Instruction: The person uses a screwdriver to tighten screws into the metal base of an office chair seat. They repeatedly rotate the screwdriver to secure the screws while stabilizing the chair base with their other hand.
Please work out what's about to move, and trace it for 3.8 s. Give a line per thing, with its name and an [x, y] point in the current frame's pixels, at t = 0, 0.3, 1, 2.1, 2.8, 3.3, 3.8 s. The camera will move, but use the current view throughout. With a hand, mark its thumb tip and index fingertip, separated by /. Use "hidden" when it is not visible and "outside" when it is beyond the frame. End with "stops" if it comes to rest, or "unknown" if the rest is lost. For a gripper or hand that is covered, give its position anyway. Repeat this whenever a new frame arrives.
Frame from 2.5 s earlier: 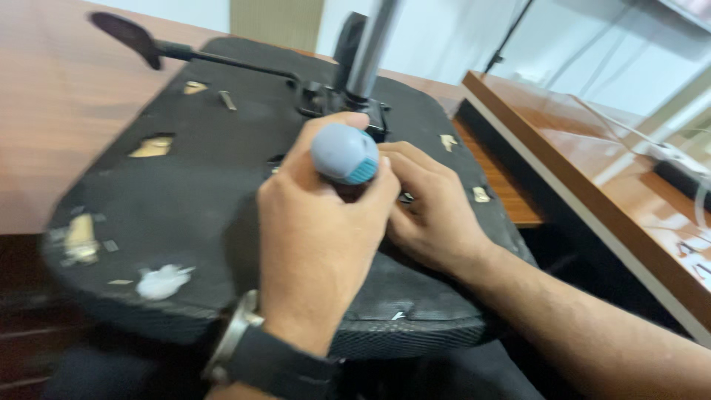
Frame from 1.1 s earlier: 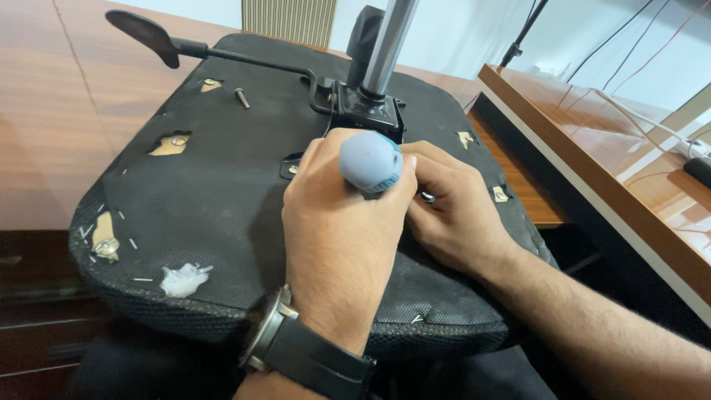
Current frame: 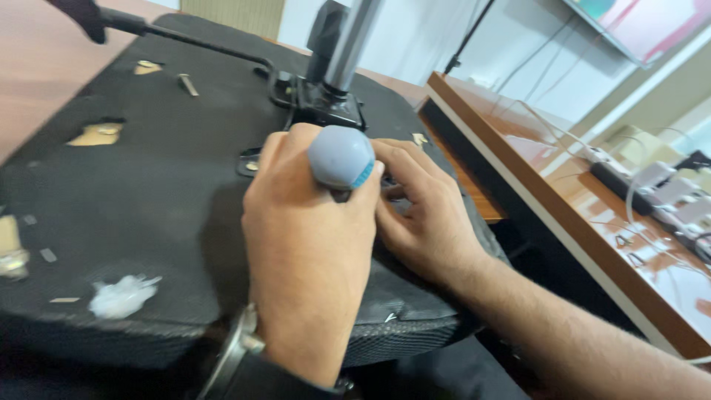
blue-grey and teal screwdriver: [342, 159] [342, 160] [369, 172] [356, 148] [344, 164] [355, 160] [362, 145]
left hand: [373, 162]/[342, 155] [372, 164]/[344, 164] [381, 163]/[358, 151] [409, 171]/[360, 160] [403, 160]/[363, 132] [404, 169]/[371, 140] [395, 168]/[363, 149]
right hand: [367, 186]/[363, 146] [373, 193]/[363, 154] [366, 194]/[363, 176] [373, 176]/[376, 160] stops

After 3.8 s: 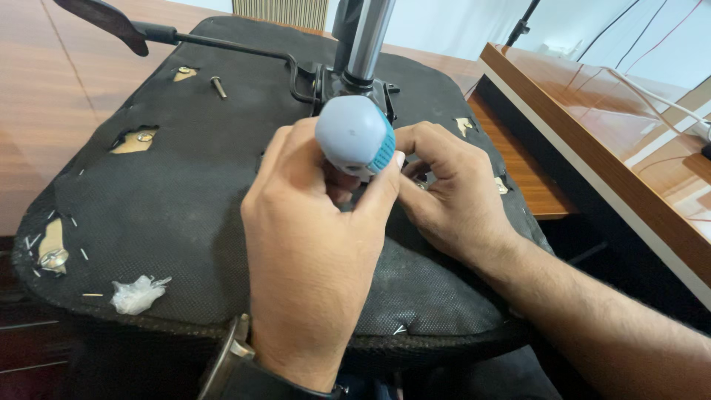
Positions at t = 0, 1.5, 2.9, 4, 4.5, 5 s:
blue-grey and teal screwdriver: [355, 137] [325, 159] [363, 129] [344, 165] [338, 146] [341, 144]
left hand: [393, 160]/[357, 141] [376, 148]/[320, 106] [395, 156]/[363, 119] [391, 166]/[354, 130] [383, 160]/[341, 98] [394, 158]/[346, 105]
right hand: [382, 170]/[384, 151] [372, 170]/[368, 155] [383, 169]/[380, 144] [377, 175]/[370, 164] [381, 173]/[371, 153] [382, 175]/[367, 142]

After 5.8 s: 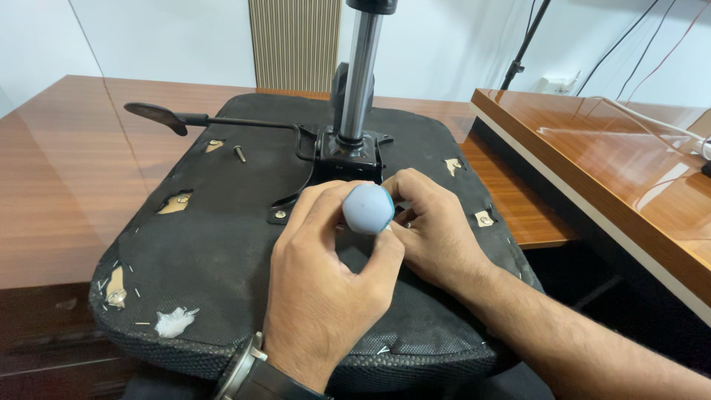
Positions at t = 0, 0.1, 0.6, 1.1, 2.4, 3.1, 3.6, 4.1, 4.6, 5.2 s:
blue-grey and teal screwdriver: [369, 209] [365, 210] [341, 220] [339, 219] [334, 211] [343, 206] [350, 204] [346, 204] [338, 204] [331, 200]
left hand: [389, 231]/[371, 193] [389, 230]/[369, 194] [380, 216]/[354, 195] [380, 215]/[354, 199] [376, 209]/[348, 193] [384, 208]/[353, 198] [380, 215]/[355, 195] [374, 214]/[352, 200] [375, 210]/[351, 201] [375, 209]/[349, 205]
right hand: [372, 220]/[382, 203] [372, 223]/[380, 203] [372, 219]/[361, 208] [371, 220]/[361, 206] [373, 218]/[368, 203] [379, 216]/[375, 204] [375, 221]/[364, 201] [370, 220]/[363, 202] [370, 219]/[358, 194] [371, 219]/[362, 204]

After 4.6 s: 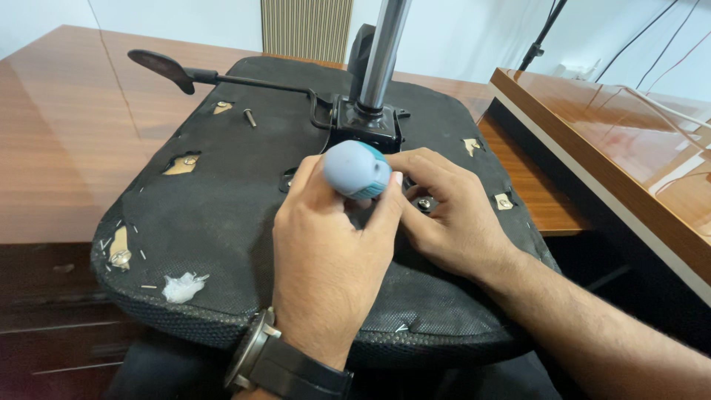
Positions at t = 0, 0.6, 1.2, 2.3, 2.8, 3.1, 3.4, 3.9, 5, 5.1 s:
blue-grey and teal screwdriver: [358, 171] [350, 167] [349, 168] [355, 168] [361, 171] [360, 172] [359, 173] [359, 177] [394, 157] [413, 158]
left hand: [398, 180]/[370, 170] [398, 179]/[368, 174] [398, 177]/[368, 172] [400, 177]/[370, 173] [401, 179]/[371, 170] [399, 179]/[369, 168] [399, 179]/[368, 169] [400, 187]/[374, 170] [406, 181]/[389, 151] [400, 178]/[391, 154]
right hand: [387, 192]/[375, 164] [387, 192]/[378, 175] [391, 190]/[379, 172] [392, 192]/[381, 169] [391, 191]/[381, 170] [387, 195]/[378, 171] [389, 192]/[379, 169] [388, 207]/[377, 168] [398, 196]/[391, 165] [398, 189]/[398, 162]

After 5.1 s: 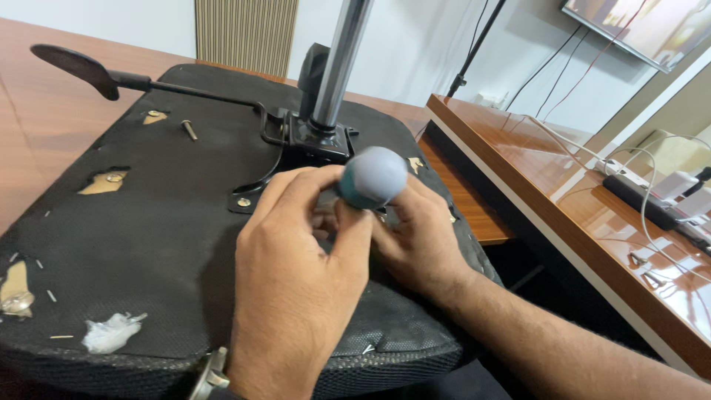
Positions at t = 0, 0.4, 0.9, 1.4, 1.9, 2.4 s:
blue-grey and teal screwdriver: [371, 179] [366, 195] [354, 176] [338, 172] [371, 186] [335, 181]
left hand: [359, 199]/[348, 175] [383, 214]/[361, 173] [378, 201]/[344, 171] [366, 200]/[335, 170] [379, 220]/[359, 170] [371, 205]/[344, 177]
right hand: [354, 210]/[354, 182] [341, 221]/[350, 199] [355, 207]/[357, 187] [355, 210]/[352, 188] [353, 211]/[358, 180] [358, 221]/[353, 197]

